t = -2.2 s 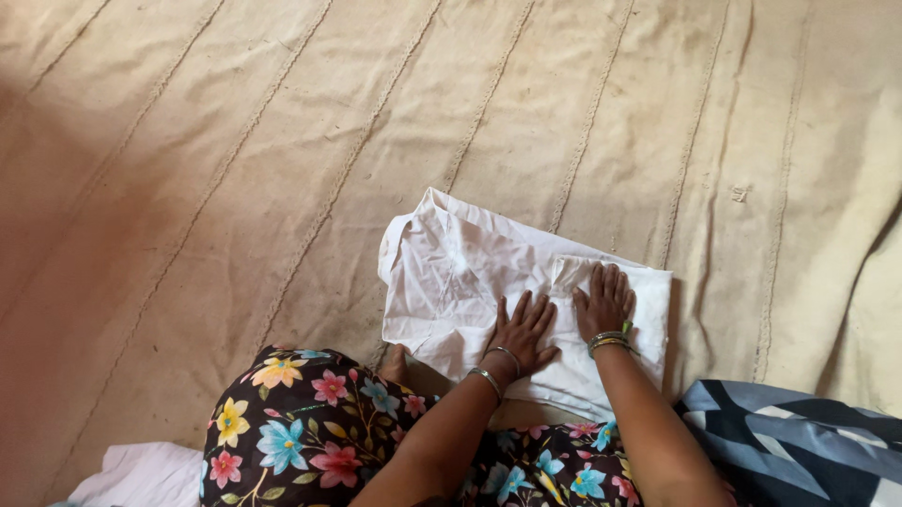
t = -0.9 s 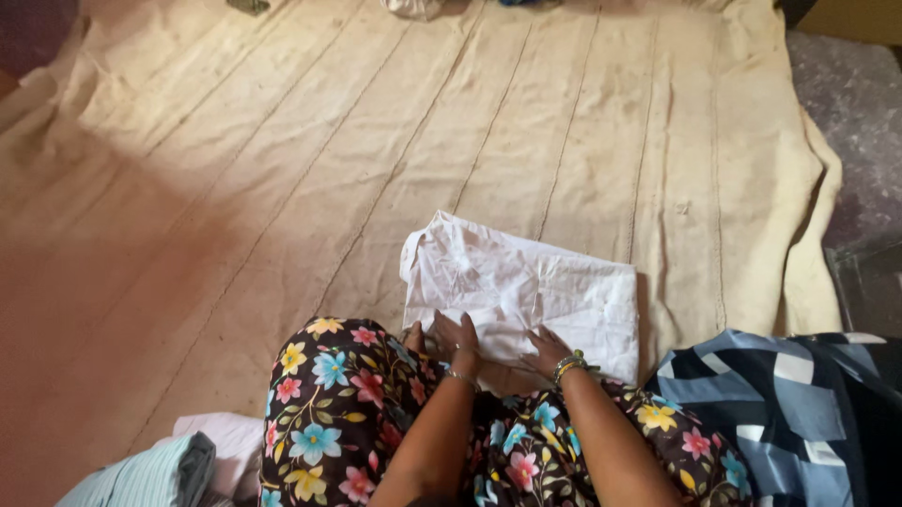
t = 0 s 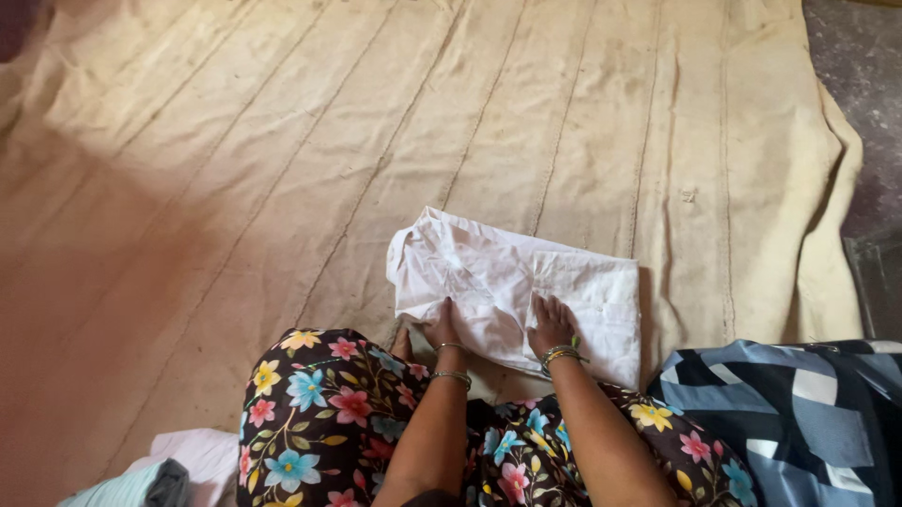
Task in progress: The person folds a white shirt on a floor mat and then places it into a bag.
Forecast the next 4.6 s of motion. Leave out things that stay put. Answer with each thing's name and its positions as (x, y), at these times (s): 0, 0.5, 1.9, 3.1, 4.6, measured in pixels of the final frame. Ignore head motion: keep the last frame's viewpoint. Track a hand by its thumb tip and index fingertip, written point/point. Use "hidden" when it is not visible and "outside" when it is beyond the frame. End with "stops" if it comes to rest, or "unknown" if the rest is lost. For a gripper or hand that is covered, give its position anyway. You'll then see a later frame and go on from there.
white collared shirt: (514, 296) (549, 294) (502, 297) (502, 311) (521, 317)
left hand: (447, 295)/(418, 316) (537, 302)/(514, 268) (487, 314)/(491, 318) (449, 262)/(441, 259) (447, 296)/(448, 301)
right hand: (530, 328)/(537, 293) (580, 285)/(591, 271) (646, 283)/(652, 272) (555, 295)/(564, 300) (568, 321)/(589, 313)

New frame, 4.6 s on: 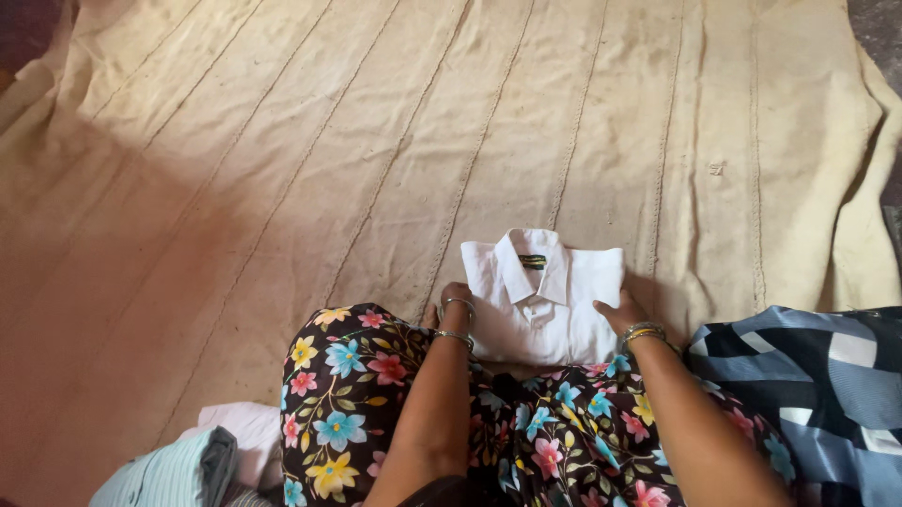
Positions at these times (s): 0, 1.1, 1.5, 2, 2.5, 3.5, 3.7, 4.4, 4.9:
white collared shirt: (541, 299) (558, 287) (542, 302) stops
left hand: (467, 279)/(468, 285) (493, 271)/(488, 275) (479, 267)/(468, 269) (465, 267)/(446, 272) (537, 292)/(507, 259) (492, 264)/(458, 253) (491, 266)/(464, 256) (471, 254)/(473, 259) (478, 255)/(461, 256)
right hand: (589, 302)/(610, 294) (626, 274)/(629, 277) (600, 289)/(622, 291) (610, 282)/(634, 282) (566, 286)/(602, 262) (607, 269)/(636, 274) (598, 270)/(626, 268) (614, 266)/(619, 275) (619, 266)/(625, 272)

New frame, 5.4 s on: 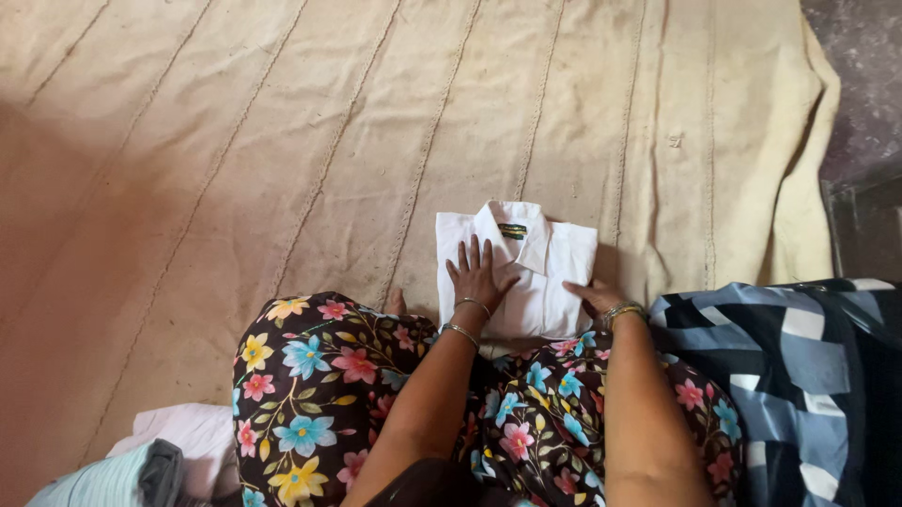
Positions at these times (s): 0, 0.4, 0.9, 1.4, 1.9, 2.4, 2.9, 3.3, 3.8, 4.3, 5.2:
left hand: (519, 275)/(483, 239) (502, 318)/(473, 275) (500, 333)/(490, 271) (495, 344)/(484, 275) (496, 342)/(485, 275) (494, 326)/(487, 274) (489, 322)/(487, 278) (491, 322)/(487, 273) (490, 321)/(485, 276) (494, 310)/(463, 268) (461, 232)/(461, 237)
right hand: (565, 283)/(565, 278) (574, 311)/(587, 306) (530, 284)/(560, 262) (540, 257)/(574, 238) (547, 248)/(574, 234) (528, 245)/(555, 223) (485, 262)/(498, 231) (536, 244)/(566, 224) (584, 241)/(596, 241) (582, 226)/(591, 223) (578, 244)/(581, 232)

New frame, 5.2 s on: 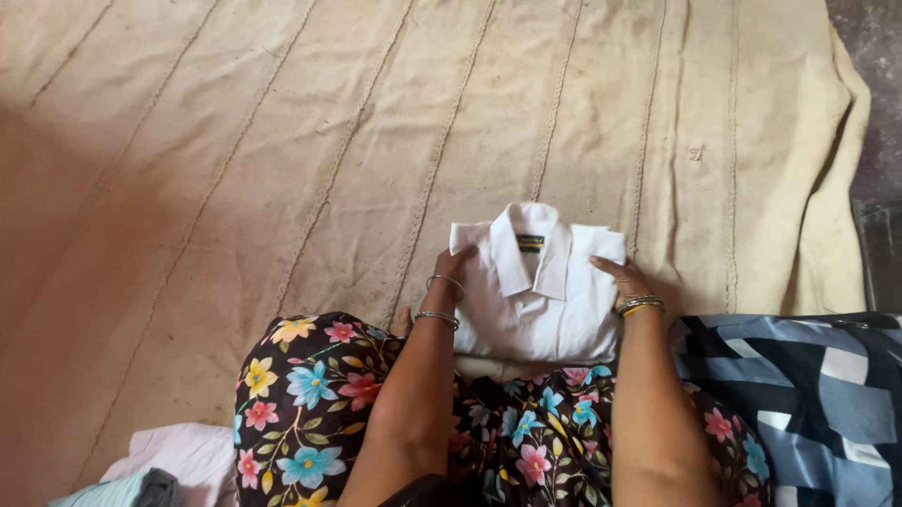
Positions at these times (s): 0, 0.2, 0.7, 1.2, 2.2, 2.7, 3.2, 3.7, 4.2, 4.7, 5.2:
white collared shirt: (534, 286) (562, 241) (527, 295) (515, 291) (522, 289) stops
left hand: (473, 247)/(473, 251) (467, 233)/(470, 221) (463, 292)/(459, 271) (500, 321)/(474, 276) (461, 311)/(450, 304) (514, 328)/(506, 280) (526, 325)/(505, 279) (520, 340)/(503, 292) stops
right hand: (594, 262)/(596, 249) (625, 261)/(635, 239) (603, 299)/(602, 287) (533, 293)/(567, 266) (584, 326)/(604, 309) (521, 309)/(539, 275) (555, 280)/(593, 261) (522, 270)/(551, 242) (493, 276)/(513, 241) (548, 257)/(579, 236) (497, 271)/(517, 237)

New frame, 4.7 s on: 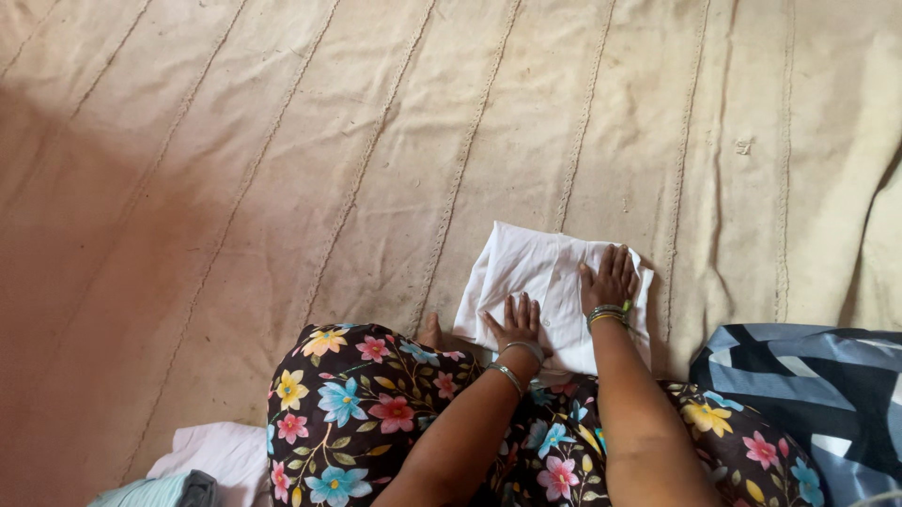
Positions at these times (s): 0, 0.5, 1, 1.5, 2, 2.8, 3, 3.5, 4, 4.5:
left hand: (554, 352)/(534, 300) (552, 349)/(535, 300) (548, 350)/(536, 311) (554, 353)/(535, 300) (550, 352)/(531, 303) (492, 367)/(480, 343) (514, 371)/(520, 324) (494, 378)/(501, 334) (501, 373)/(503, 330) (510, 371)/(514, 330)
right hand: (580, 262)/(613, 241) (526, 278)/(548, 242) (500, 287)/(507, 248) (546, 263)/(567, 231) (566, 294)/(600, 267) (557, 355)/(579, 314) (538, 384)/(543, 339) (567, 364)/(594, 336) (535, 368)/(558, 320) (536, 359)/(525, 324)

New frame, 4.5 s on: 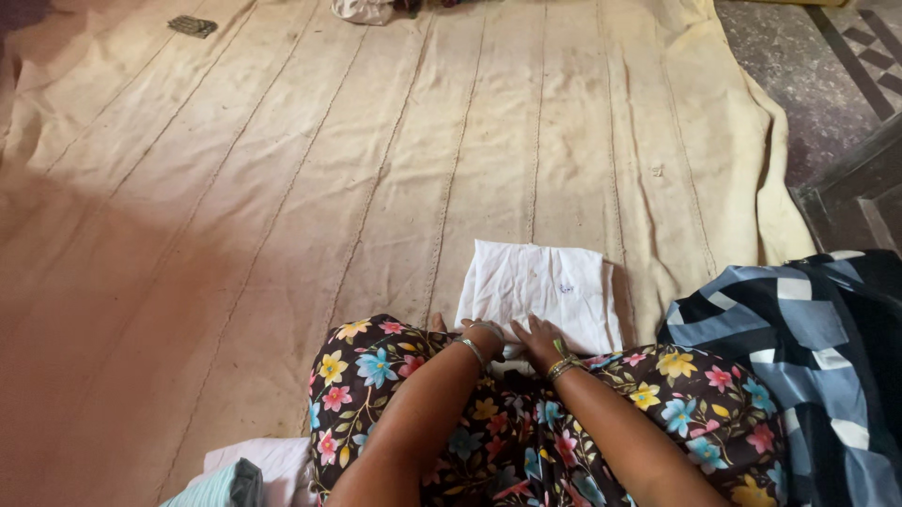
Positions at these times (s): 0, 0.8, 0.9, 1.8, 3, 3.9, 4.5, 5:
white collared shirt: (538, 296) (535, 283) (535, 275) (525, 278) (524, 278) (520, 277) (517, 281) (513, 282)
left hand: (502, 362)/(500, 329) (517, 281)/(500, 267) (510, 255)/(490, 246) (519, 326)/(505, 289) (491, 295)/(483, 302) (492, 310)/(474, 319) (483, 308)/(480, 313) (483, 314)/(452, 328)
right hand: (523, 347)/(509, 317) (515, 320)/(514, 299) (525, 292)/(524, 280) (548, 292)/(574, 267) (586, 271)/(596, 259) (575, 260)/(597, 254) (585, 239)/(589, 246) (567, 262)/(579, 268)

